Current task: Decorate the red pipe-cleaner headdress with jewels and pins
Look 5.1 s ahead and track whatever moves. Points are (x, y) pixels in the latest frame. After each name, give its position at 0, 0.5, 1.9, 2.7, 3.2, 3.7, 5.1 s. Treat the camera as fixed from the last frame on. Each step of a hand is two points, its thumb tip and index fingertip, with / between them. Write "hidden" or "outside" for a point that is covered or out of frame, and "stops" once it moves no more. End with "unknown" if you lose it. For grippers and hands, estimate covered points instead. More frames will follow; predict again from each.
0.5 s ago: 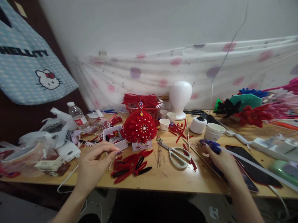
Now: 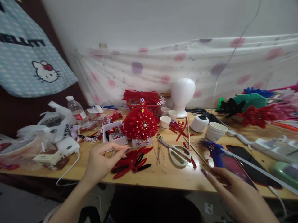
red pipe-cleaner headdress: (140, 123) (142, 124) (141, 118) (141, 119) (141, 118) stops
left hand: (124, 145)/(123, 151) (135, 118)/(141, 114) (143, 129)/(145, 113) (143, 129)/(145, 113) (141, 129)/(145, 113) (141, 128)/(144, 113) unknown
right hand: (204, 168)/(205, 170) (148, 125)/(149, 113) (145, 122)/(149, 110) (144, 122)/(149, 110) (146, 122)/(147, 112) (144, 125)/(146, 113) (143, 123)/(147, 110)

